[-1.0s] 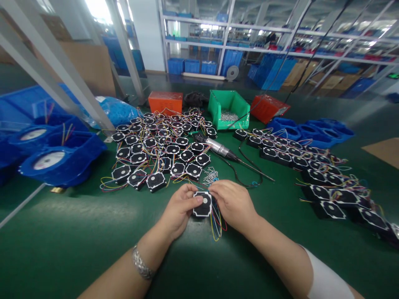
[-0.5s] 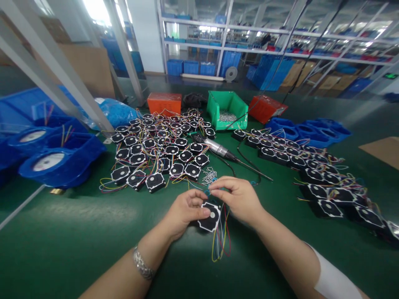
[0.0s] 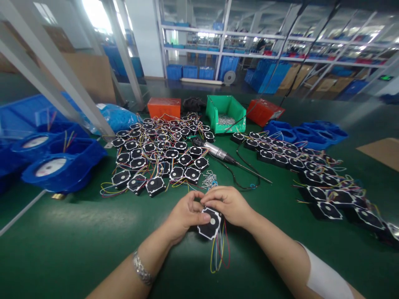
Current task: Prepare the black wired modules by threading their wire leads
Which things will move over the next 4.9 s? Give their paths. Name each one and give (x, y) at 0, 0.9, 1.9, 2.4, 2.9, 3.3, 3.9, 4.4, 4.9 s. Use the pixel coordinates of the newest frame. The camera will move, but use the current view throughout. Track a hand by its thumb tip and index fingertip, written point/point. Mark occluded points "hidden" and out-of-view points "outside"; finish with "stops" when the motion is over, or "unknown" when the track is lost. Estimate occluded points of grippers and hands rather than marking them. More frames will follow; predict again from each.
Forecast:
black wired module with white trim: (209, 223) (178, 203) (177, 183) (174, 181) stops
black wired module with white trim: (266, 156) (268, 154) (277, 149) (189, 196) (200, 200) (200, 201) (195, 198) (198, 195) (197, 195)
left hand: (211, 217)/(205, 199) (181, 197)/(174, 189) (206, 187)/(206, 185) (187, 188)/(193, 191) (197, 193)/(203, 194) (199, 194)/(203, 196) (199, 196)/(196, 191) (202, 203)/(198, 194) (200, 201)/(196, 192)
right hand: (204, 201)/(200, 205) (270, 158)/(267, 148) (266, 161)/(277, 136) (222, 189)/(220, 186) (208, 198)/(209, 203) (209, 191)/(207, 194) (218, 191)/(218, 194) (212, 190)/(208, 191) (209, 196)/(206, 199)

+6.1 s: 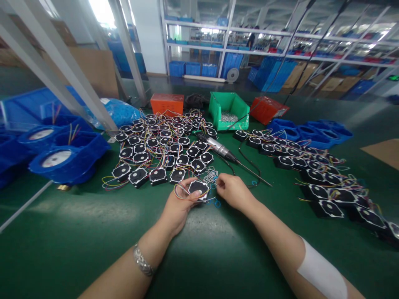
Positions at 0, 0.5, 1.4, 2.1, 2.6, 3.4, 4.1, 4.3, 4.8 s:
black wired module with white trim: (198, 190) (200, 193) (201, 193) (206, 203) (204, 203) (204, 203) (189, 191) (193, 198) (201, 208)
left hand: (202, 192)/(196, 179) (204, 195)/(197, 182) (201, 193)/(195, 185) (206, 199)/(203, 191) (204, 197)/(197, 190) (203, 197)/(196, 192) (185, 180)/(186, 178) (193, 188)/(191, 185) (205, 201)/(197, 197)
right hand: (220, 186)/(219, 188) (215, 185)/(213, 184) (214, 183)/(216, 184) (219, 179)/(214, 178) (218, 181)/(218, 179) (212, 189)/(210, 191) (212, 188)/(210, 186) (212, 187)/(212, 187) (207, 191)/(210, 192)

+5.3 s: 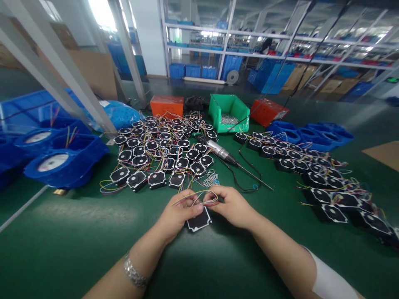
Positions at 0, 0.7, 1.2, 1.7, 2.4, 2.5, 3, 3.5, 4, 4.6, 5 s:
black wired module with white trim: (198, 218) (175, 215) (163, 201) (159, 185) (156, 179) stops
black wired module with white trim: (286, 164) (281, 161) (279, 166) (277, 165) (278, 161) (242, 170) (199, 205) (195, 198) (196, 198) (199, 201) (193, 198)
left hand: (205, 206)/(197, 204) (185, 205)/(177, 203) (174, 196)/(168, 200) (179, 192)/(173, 189) (179, 186)/(170, 191) (179, 190)/(174, 196) (195, 200)/(200, 194) (192, 190)/(199, 191) (191, 189)/(198, 192) (198, 194)/(202, 194) (193, 190)/(196, 190)
right hand: (205, 204)/(206, 206) (272, 163)/(276, 155) (273, 167)/(280, 160) (268, 167)/(274, 160) (267, 162)/(275, 152) (236, 176)/(239, 162) (213, 195)/(208, 185) (218, 182)/(218, 183) (219, 184)/(219, 186) (205, 197)/(199, 200) (225, 186)/(223, 183)

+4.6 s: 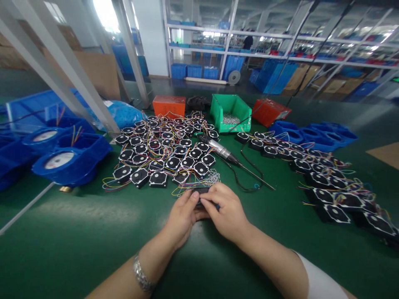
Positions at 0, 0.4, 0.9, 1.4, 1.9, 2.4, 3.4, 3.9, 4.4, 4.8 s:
black wired module with white trim: (202, 198) (196, 194) (198, 196) (200, 197) (200, 199) (200, 196) (198, 192) (200, 194) (194, 190) (195, 192)
left hand: (200, 192)/(204, 192) (195, 188)/(198, 188) (201, 196)/(198, 188) (203, 201)/(201, 191) (204, 199)/(199, 187) (205, 203)/(199, 184) (200, 198)/(193, 182) (204, 200)/(194, 186) (199, 197)/(187, 184) (201, 198)/(188, 184)
right hand: (207, 195)/(201, 198) (227, 185)/(225, 182) (221, 186)/(220, 185) (228, 196)/(227, 198) (227, 191)/(224, 193) (230, 189)/(220, 190) (217, 186)/(210, 187) (214, 189)/(217, 191) (211, 192)/(210, 189) (208, 193)/(209, 197)

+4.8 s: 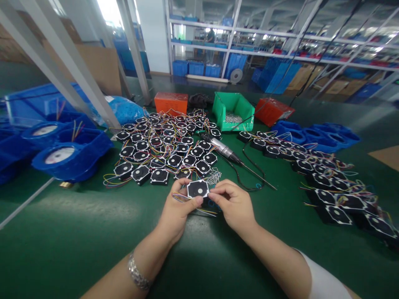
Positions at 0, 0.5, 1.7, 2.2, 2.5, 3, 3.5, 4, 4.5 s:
black wired module with white trim: (198, 190) (192, 183) (204, 199) (204, 204) (204, 204) (203, 207) (203, 206) (209, 218) (207, 218)
left hand: (204, 196)/(190, 182) (195, 188)/(186, 178) (203, 195)/(199, 187) (203, 197)/(202, 189) (203, 197)/(201, 189) (204, 200)/(203, 192) (204, 199)/(201, 189) (209, 211)/(199, 206) (207, 207)/(201, 204)
right hand: (211, 192)/(213, 196) (219, 181)/(214, 174) (219, 180)/(220, 181) (212, 190)/(210, 190) (212, 192)/(210, 192) (213, 196)/(210, 196) (215, 192)/(216, 189) (209, 195)/(208, 196) (209, 199)/(200, 207)

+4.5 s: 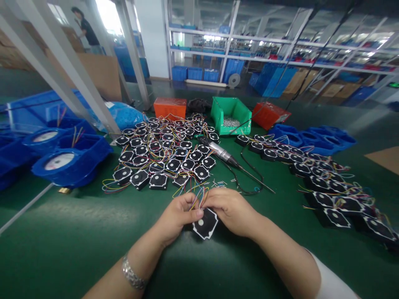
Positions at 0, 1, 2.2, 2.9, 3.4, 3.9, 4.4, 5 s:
black wired module with white trim: (204, 223) (159, 199) stops
black wired module with white trim: (270, 154) (271, 151) (195, 198) (203, 202) (195, 200) (186, 193) (186, 195) (191, 197)
left hand: (205, 212)/(199, 209) (154, 179)/(150, 180) (191, 190)/(194, 191) (200, 199)/(203, 198) (195, 193)/(195, 192) (191, 191)/(187, 189) (181, 184)/(187, 184) (195, 200)/(192, 192)
right hand: (207, 204)/(197, 212) (270, 156)/(265, 147) (217, 193)/(217, 192) (203, 201)/(204, 206) (217, 174)/(217, 174) (218, 177)/(213, 179) (207, 183)/(208, 187) (213, 187)/(209, 187)

